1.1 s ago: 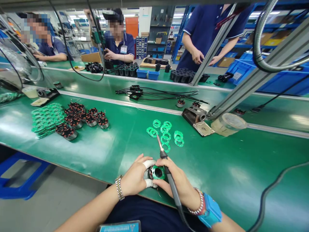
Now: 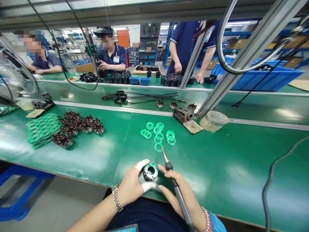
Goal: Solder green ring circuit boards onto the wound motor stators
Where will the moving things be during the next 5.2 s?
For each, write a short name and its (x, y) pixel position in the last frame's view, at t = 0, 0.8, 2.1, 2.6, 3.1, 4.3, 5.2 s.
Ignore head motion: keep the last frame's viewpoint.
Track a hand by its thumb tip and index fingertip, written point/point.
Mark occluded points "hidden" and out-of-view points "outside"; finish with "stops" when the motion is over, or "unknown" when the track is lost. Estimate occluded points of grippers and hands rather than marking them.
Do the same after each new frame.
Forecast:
soldering iron: (177, 189) (173, 177) (188, 193) (189, 189) (169, 179) (186, 190) (167, 179)
left hand: (152, 184)/(149, 160) (152, 172)/(148, 174) (149, 171)/(145, 173) (149, 171)/(146, 173) (146, 174)/(145, 171) (148, 172)/(145, 175) (145, 173)/(145, 173)
right hand: (163, 183)/(163, 176) (158, 170)/(156, 164) (171, 182)/(162, 182) (172, 179)/(164, 174) (156, 179)/(154, 168) (171, 181)/(164, 178) (159, 179)/(150, 172)

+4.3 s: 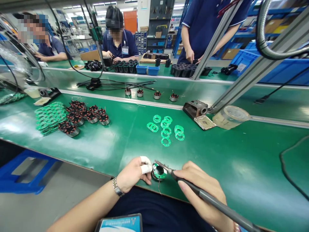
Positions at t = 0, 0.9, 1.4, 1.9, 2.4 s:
soldering iron: (200, 193) (175, 177) (178, 186) (176, 188) (201, 198)
left hand: (155, 167)/(151, 169) (152, 167)/(151, 168) (155, 174)/(151, 176) (156, 166)/(150, 170) (155, 166)/(150, 170)
right hand: (182, 180)/(174, 176) (166, 175)/(158, 168) (163, 177)/(161, 167) (165, 175)/(158, 171) (183, 183)/(174, 182)

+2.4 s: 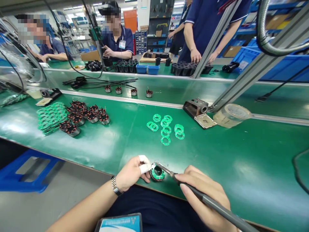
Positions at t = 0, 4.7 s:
wound motor stator: (157, 174) (159, 167)
green ring circuit board: (157, 171) (160, 165)
left hand: (155, 164)/(150, 169) (152, 170)/(153, 168)

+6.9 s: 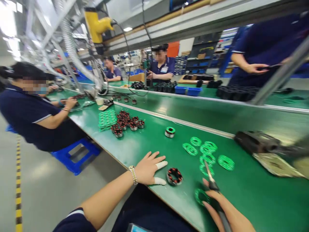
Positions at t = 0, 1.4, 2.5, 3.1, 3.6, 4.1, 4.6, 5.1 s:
soldering iron: (217, 203) outside outside outside outside outside (258, 226) (225, 215)
wound motor stator: (174, 177) (188, 191) (188, 190) (188, 190) (189, 191) (194, 194) (196, 199) (196, 200)
green ring circuit board: (201, 197) (205, 203) (205, 203) (205, 203) (205, 203) (219, 210) (219, 204) (199, 201)
left hand: (166, 184)/(170, 164) (181, 193)/(197, 187) (183, 195)/(197, 185) (178, 193)/(196, 186) (178, 194)/(197, 187) (191, 204)/(200, 186) (200, 215)/(200, 187) (200, 212)/(202, 193)
right hand: (209, 207)/(207, 195) (246, 229)/(233, 217) (238, 226)/(228, 221) outside outside (234, 212)/(232, 209) (232, 206)/(232, 195) (196, 204)/(205, 189)

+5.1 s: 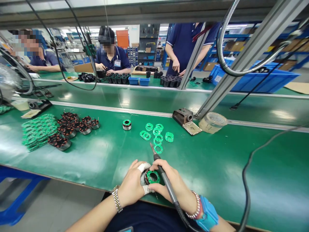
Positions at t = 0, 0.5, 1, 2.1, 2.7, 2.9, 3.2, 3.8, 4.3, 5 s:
soldering iron: (167, 180) (163, 180) (164, 180) (178, 188) (187, 197) (187, 197) (180, 185) (171, 189) (166, 191) (191, 197)
left hand: (154, 186)/(154, 170) (156, 188)/(154, 168) (150, 186)/(152, 165) (152, 170)/(147, 172) (151, 169)/(146, 170) (151, 169)/(146, 170) (151, 169)/(146, 170) (150, 185)/(149, 188) (149, 177)/(145, 179) (148, 175)/(145, 177)
right hand: (149, 184)/(153, 167) (150, 184)/(150, 172) (149, 181)/(150, 168) (165, 179)/(162, 178) (174, 187)/(166, 185) (175, 187)/(167, 185) (167, 180)/(162, 175) (159, 183)/(155, 173) (157, 181)/(150, 178) (173, 186)/(165, 186)

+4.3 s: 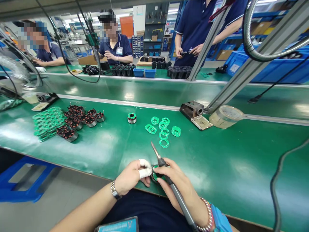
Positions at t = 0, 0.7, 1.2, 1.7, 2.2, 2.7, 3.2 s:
soldering iron: (173, 186) (201, 195) (201, 194) (175, 180) (172, 188) (181, 187) (197, 201)
left hand: (155, 170)/(150, 173) (154, 168)/(150, 171) (153, 168)/(150, 170) (151, 181)/(153, 179) (156, 175)/(149, 176) (155, 171)/(150, 174) (154, 171)/(149, 174)
right hand: (163, 175)/(156, 172) (181, 182)/(173, 181) (182, 181)/(173, 178) (164, 178)/(157, 168) (161, 179)/(156, 173) (168, 177)/(162, 173) (182, 188)/(172, 185)

